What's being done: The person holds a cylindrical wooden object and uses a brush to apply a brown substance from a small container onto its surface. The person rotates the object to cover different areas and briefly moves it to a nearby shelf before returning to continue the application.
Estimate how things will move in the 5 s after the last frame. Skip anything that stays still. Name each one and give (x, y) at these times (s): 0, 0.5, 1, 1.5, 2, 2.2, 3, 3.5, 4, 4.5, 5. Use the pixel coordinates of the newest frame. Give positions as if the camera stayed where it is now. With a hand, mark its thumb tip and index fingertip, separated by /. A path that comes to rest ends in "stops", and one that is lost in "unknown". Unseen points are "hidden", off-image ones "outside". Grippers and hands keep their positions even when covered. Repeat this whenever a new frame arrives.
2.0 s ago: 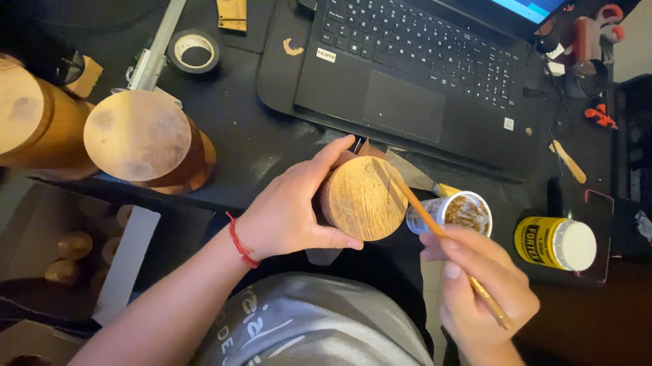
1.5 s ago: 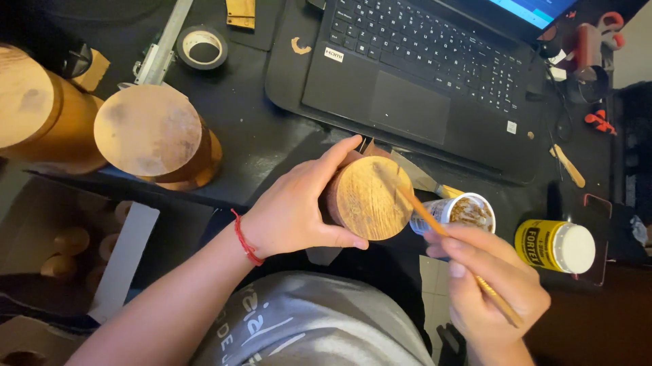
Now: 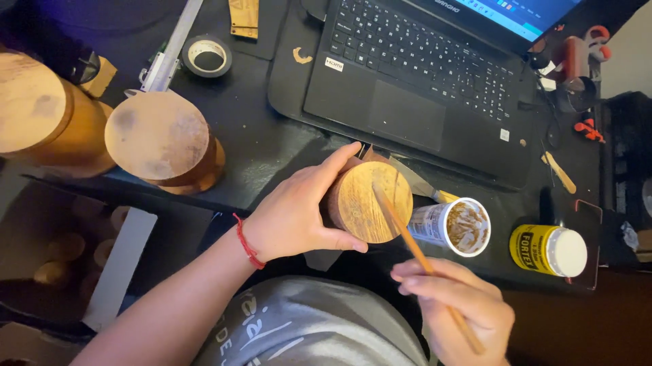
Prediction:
long wooden brush: (426, 266) (437, 242) (436, 238) (456, 226) (457, 265) (460, 275) (463, 285) (459, 294) (513, 276) (491, 283) (455, 288)
left hand: (365, 254)/(360, 145) (368, 253)/(371, 156) (368, 252)/(373, 162) stops
right hand: (418, 288)/(401, 289) (458, 265)/(438, 227) (461, 250)/(435, 223) (501, 250)/(474, 234) (487, 275)/(459, 256) (486, 288)/(461, 268) (462, 304)/(457, 286) (458, 305)/(462, 289) (519, 287)/(500, 256) (459, 258)/(438, 243) (439, 279)/(432, 258)

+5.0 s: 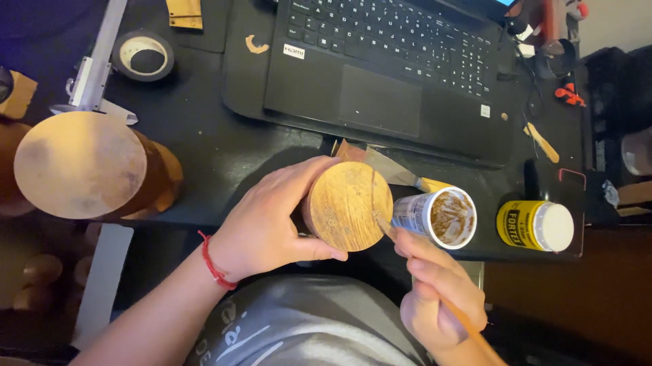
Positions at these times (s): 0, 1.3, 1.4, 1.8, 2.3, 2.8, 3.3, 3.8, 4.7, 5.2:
long wooden brush: (440, 295) (459, 287) (466, 287) (474, 270) (442, 292) (468, 284) (506, 244) (483, 183) (485, 188) (498, 173)
right hand: (423, 288)/(415, 263) (438, 269)/(432, 259) (440, 261)/(426, 251) (446, 255)/(433, 247) (423, 285)/(403, 275) (437, 261)/(418, 250) (480, 236)/(454, 230) (448, 182)/(443, 194) (450, 186)/(447, 198) (462, 172)/(458, 185)

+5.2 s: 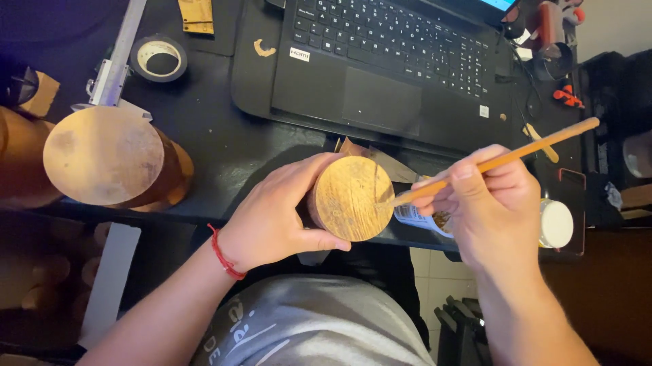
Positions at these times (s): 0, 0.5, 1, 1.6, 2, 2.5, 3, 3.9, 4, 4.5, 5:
wooden cylinder with cracked end: (351, 198) (353, 198) (353, 198) (354, 198) (354, 198) (301, 271) outside outside outside outside outside
long wooden brush: (491, 164) (478, 164) (489, 167) (571, 265) (564, 303) (454, 292) hidden hidden hidden hidden hidden
left hand: (348, 253)/(345, 160) (350, 253)/(345, 160) (351, 251)/(346, 158) (348, 247)/(345, 157) (357, 250)/(335, 153) (309, 337)/(268, 217) outside outside outside outside unknown
right hand: (457, 163)/(454, 177) (444, 164)/(439, 178) (457, 167)/(450, 171) (562, 263)/(564, 252) (543, 284)/(538, 277) (443, 348)/(416, 311) outside outside outside outside outside

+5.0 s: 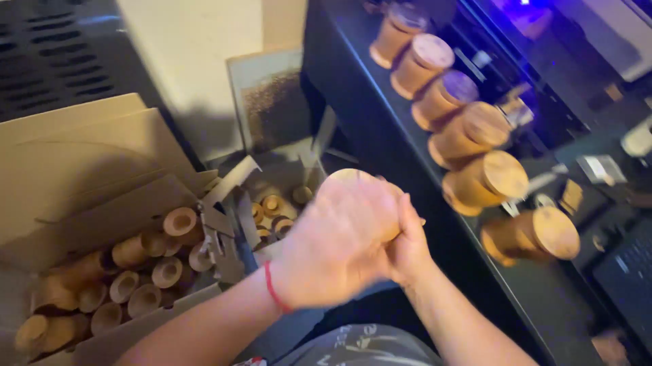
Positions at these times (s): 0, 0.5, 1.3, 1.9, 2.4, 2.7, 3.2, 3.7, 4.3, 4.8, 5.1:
wooden cylinder with cracked end: (367, 201) (486, 322) outside outside outside outside stops
long wooden brush: hidden (438, 254) outside outside outside outside outside outside outside outside outside
left hand: (410, 244)/(408, 217) outside/(463, 268) outside outside outside outside outside outside outside outside outside
right hand: (405, 197)/(379, 182) (509, 281)/(461, 254) outside outside outside outside outside outside outside outside outside

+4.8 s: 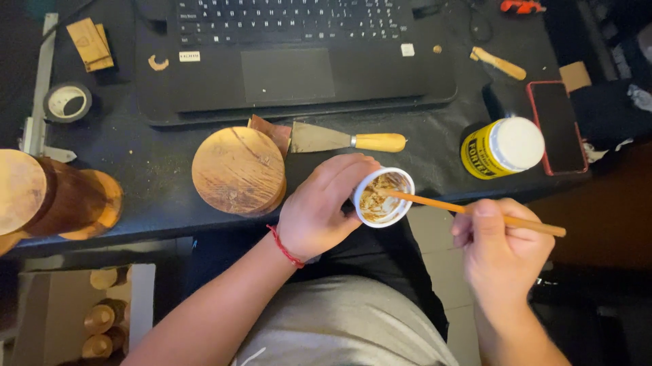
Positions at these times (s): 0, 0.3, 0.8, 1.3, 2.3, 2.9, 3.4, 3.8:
long wooden brush: (474, 212) (479, 224) (332, 215) (321, 228) (335, 220) (335, 234) (320, 210) (328, 202)
white plastic cup of brown paste: (382, 196) (365, 160) (358, 163) stops
left hand: (376, 203)/(381, 171) (370, 193)/(340, 131) (229, 248)/(221, 240) (254, 230)/(207, 135) (250, 228)/(212, 140) stops
right hand: (487, 198)/(465, 227) (524, 229)/(486, 207) (357, 223)/(337, 205) (330, 238)/(320, 221) (340, 226)/(329, 228) (343, 243)/(330, 251) (331, 221)/(323, 215) (344, 205)/(328, 198)

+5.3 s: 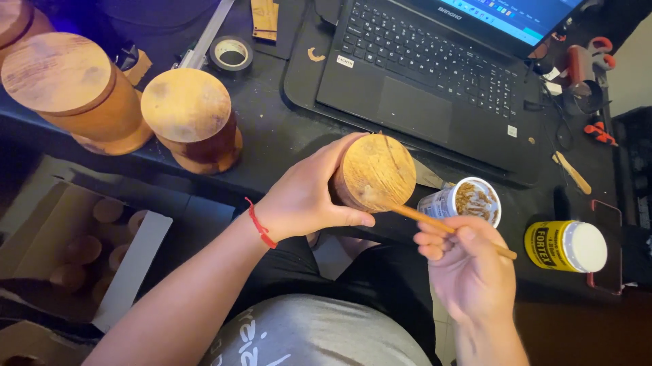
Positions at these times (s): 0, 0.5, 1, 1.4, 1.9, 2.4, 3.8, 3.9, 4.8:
wooden cylinder with cracked end: (375, 173) (376, 174) (376, 173) (375, 173) (376, 175) (374, 184) (405, 196) (400, 197) (389, 195)
long wooden brush: (443, 227) (436, 247) (436, 256) (426, 271) (490, 241) (468, 250) (454, 248) (455, 248) (533, 144)
left hand: (372, 224)/(371, 137) (373, 223)/(371, 139) (373, 224)/(372, 139) (371, 224)/(370, 139) (370, 225)/(368, 139) (366, 238)/(383, 149) (407, 240)/(414, 168) (394, 242)/(409, 164) (374, 237)/(402, 173)
right hand: (459, 230)/(444, 223) (442, 257)/(433, 245) (433, 266)/(425, 266) (421, 299)/(416, 294) (504, 256)/(495, 235) (490, 266)/(474, 248) (457, 265)/(458, 251) (456, 266)/(460, 253) (497, 153)/(491, 155)

